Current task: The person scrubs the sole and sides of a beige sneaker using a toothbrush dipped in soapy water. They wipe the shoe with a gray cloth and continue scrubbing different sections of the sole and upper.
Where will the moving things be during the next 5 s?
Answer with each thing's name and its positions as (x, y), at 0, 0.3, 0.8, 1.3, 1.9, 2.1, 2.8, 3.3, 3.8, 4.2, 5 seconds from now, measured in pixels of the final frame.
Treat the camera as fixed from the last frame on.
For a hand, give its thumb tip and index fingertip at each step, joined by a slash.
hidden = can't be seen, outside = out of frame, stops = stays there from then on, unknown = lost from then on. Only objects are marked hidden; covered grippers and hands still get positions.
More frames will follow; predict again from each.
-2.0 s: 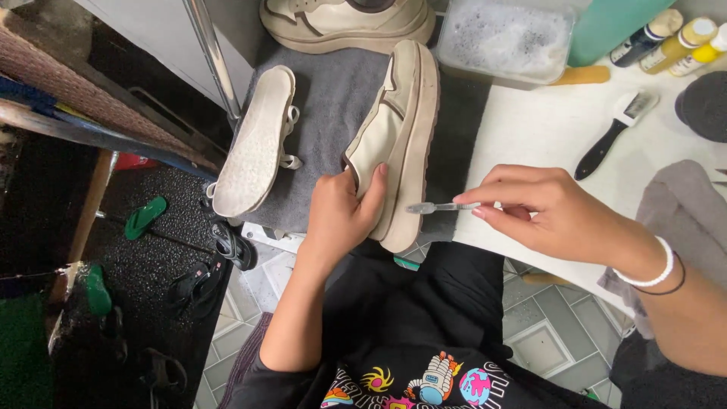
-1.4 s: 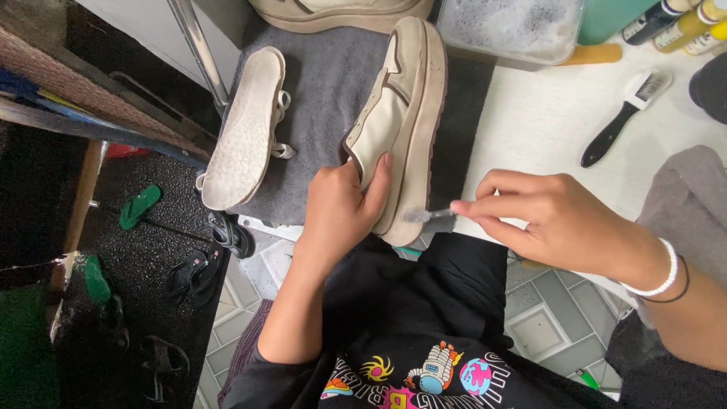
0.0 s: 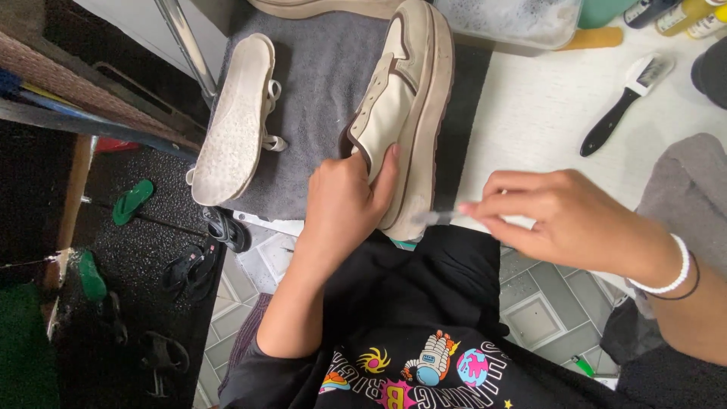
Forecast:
clear toothbrush: (468, 212) (467, 205) (462, 223) (468, 209) (466, 210) (464, 224) (472, 207) (467, 215) (462, 228) (461, 229) (482, 210)
left hand: (395, 158)/(354, 194) (396, 158)/(356, 193) (400, 157)/(360, 194) (402, 158)/(366, 191) (404, 158)/(366, 193) (403, 159)/(364, 196) (404, 158)/(367, 192) (403, 157)/(365, 193) (402, 157)/(367, 192) (404, 157)/(366, 194) (405, 156)/(371, 191)
right hand: (476, 221)/(476, 222) (479, 214)/(467, 210) (474, 224)/(468, 219) (476, 215)/(470, 210) (481, 217)/(467, 207) (478, 224)/(467, 217) (480, 213)/(473, 210) (475, 228)/(469, 222) (478, 224)/(463, 216) (472, 233)/(462, 228) (483, 225)/(489, 230)

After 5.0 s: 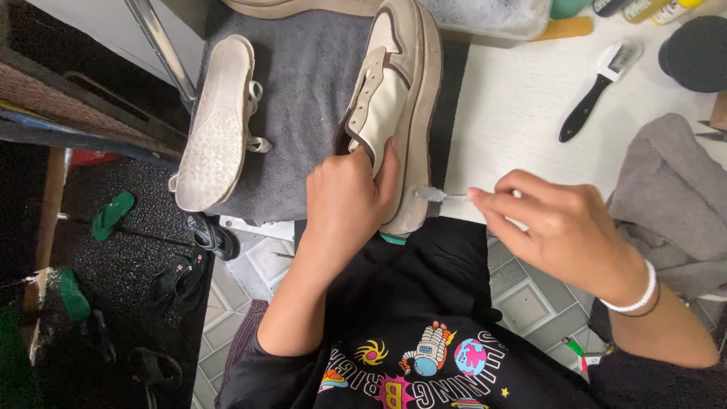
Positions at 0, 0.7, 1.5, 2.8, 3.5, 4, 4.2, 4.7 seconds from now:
beige sneaker with brown trim: (395, 111) (389, 116) (404, 118) (393, 124) (390, 128) (389, 133) (391, 127) (382, 81)
clear toothbrush: (471, 199) (442, 238) (448, 245) (455, 236) (459, 227) (454, 228) (454, 217) (472, 206)
left hand: (394, 149)/(361, 187) (393, 148)/(370, 190) (396, 176)/(383, 193) (388, 171)/(365, 207) (385, 174)/(358, 208) (384, 168)/(351, 203) (379, 160)/(363, 198) (364, 127)/(328, 180)
right hand: (473, 213)/(480, 217) (452, 231)/(449, 244) (457, 240)/(449, 247) (451, 238)/(451, 251) (462, 228)/(460, 237) (455, 236)/(448, 242) (460, 226)/(454, 228) (474, 215)/(468, 229)

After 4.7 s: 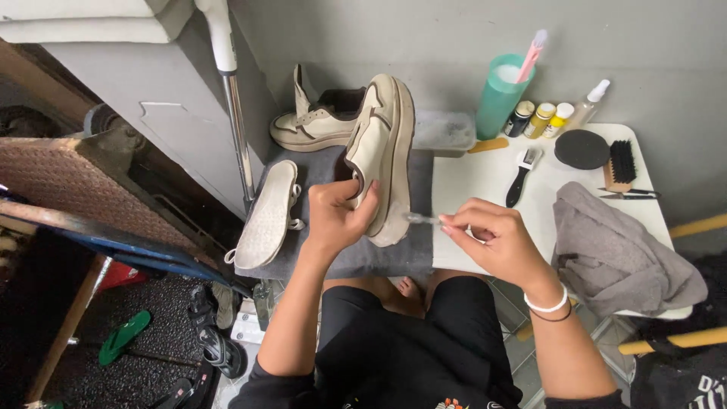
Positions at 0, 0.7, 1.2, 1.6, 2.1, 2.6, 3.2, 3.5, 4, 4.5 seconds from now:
beige sneaker with brown trim: (381, 157) (400, 119) (398, 124) (392, 130) (389, 131) (387, 137) (385, 138) (386, 143) (389, 146) (393, 149)
clear toothbrush: (443, 223) (453, 190) (445, 200) (440, 204) (439, 203) (443, 194) (447, 204) (449, 200) (444, 214) (437, 215)
left hand: (372, 182)/(352, 216) (391, 150)/(373, 184) (389, 156)/(372, 189) (384, 162)/(368, 194) (384, 166)/(368, 196) (382, 165)/(366, 197) (377, 164)/(363, 199) (375, 166)/(364, 201) (376, 169)/(364, 204) (382, 172)/(366, 204)
right hand: (446, 229)/(444, 237) (458, 198)/(454, 206) (455, 199)/(452, 208) (450, 201)/(447, 211) (448, 207)/(445, 215) (447, 206)/(443, 214) (452, 210)/(453, 219) (452, 212)/(450, 222) (450, 210)/(447, 219) (447, 217)/(443, 223)

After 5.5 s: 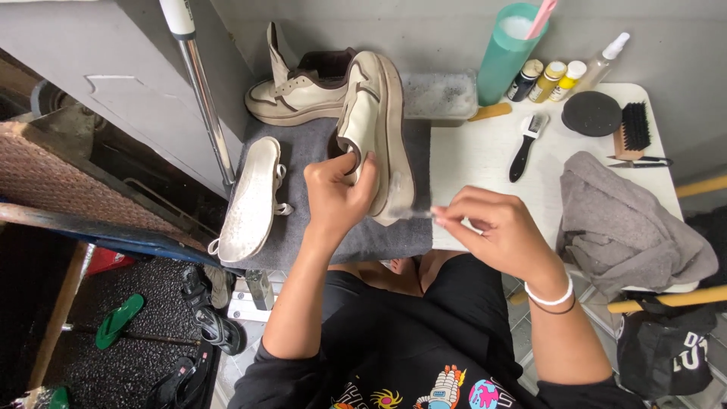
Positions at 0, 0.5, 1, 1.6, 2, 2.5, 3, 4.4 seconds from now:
beige sneaker with brown trim: (374, 136) (364, 135) (369, 137) (373, 137) (371, 136) (370, 145) (374, 144) (390, 133)
clear toothbrush: (435, 215) (428, 224) (428, 229) (432, 229) (434, 229) (452, 210) (449, 218) (448, 211)
left hand: (362, 155)/(353, 194) (358, 153)/(351, 193) (360, 154)/(354, 196) (366, 160)/(360, 202) (366, 161)/(358, 202) (363, 162)/(352, 203) (364, 163)/(353, 204) (382, 176)/(357, 210)
right hand: (445, 210)/(443, 222) (437, 225)/(433, 234) (439, 225)/(440, 241) (441, 225)/(442, 238) (444, 227)/(444, 239) (450, 223)/(451, 236) (453, 222)/(447, 228) (450, 222)/(446, 232)

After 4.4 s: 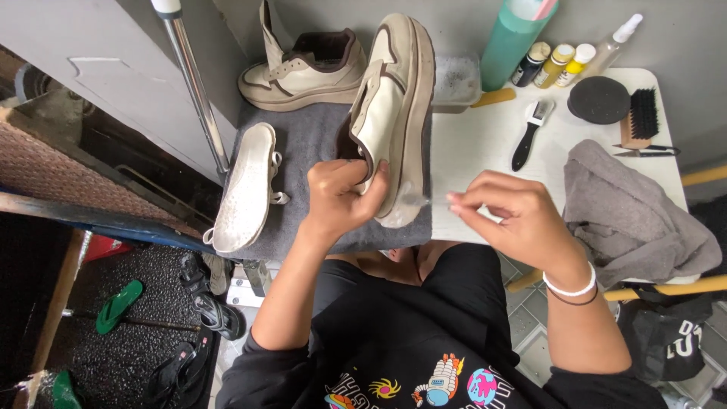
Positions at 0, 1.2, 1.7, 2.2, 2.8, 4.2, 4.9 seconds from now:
beige sneaker with brown trim: (391, 118) (395, 141) (387, 145) (387, 145) (390, 145) (374, 152) (373, 151)
clear toothbrush: (450, 201) (451, 202) (441, 215) (442, 228) (448, 217) (435, 237) (430, 239)
left hand: (382, 164)/(356, 199) (382, 173)/(361, 207) (375, 181)/(356, 216) (379, 182)/(361, 215) (382, 180)/(364, 212) (372, 180)/(365, 219) (373, 181)/(364, 218)
right hand: (452, 213)/(448, 223) (455, 215)/(451, 220) (451, 220)/(445, 223) (451, 230)/(447, 235) (456, 216)/(451, 222) (440, 236)/(438, 243) (438, 238)/(438, 247)

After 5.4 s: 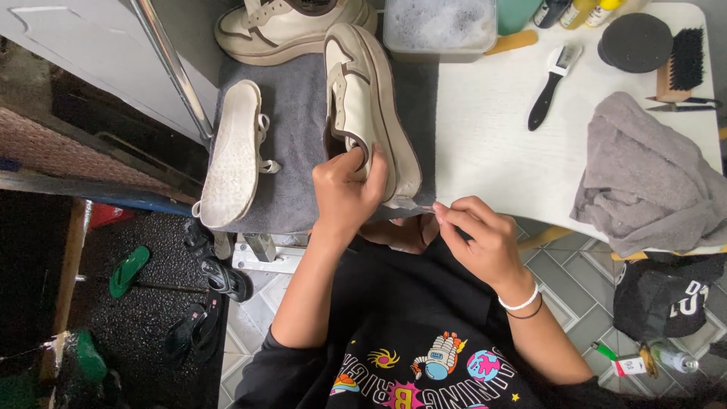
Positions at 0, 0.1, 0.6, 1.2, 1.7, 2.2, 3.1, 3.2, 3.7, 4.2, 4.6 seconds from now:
clear toothbrush: (436, 209) (431, 216) (439, 204) (450, 176) (442, 185) (446, 176) (453, 172) (448, 190) (443, 174) (439, 187) (449, 171)
right hand: (441, 214)/(437, 222) (441, 215)/(437, 222) (447, 206)/(445, 215) (457, 182)/(449, 188) (456, 182)/(446, 188) (455, 187)/(448, 192) (460, 185)/(455, 192) (460, 185)/(455, 192) (453, 181)/(447, 186) (450, 185)/(447, 190) (452, 177)/(448, 183)

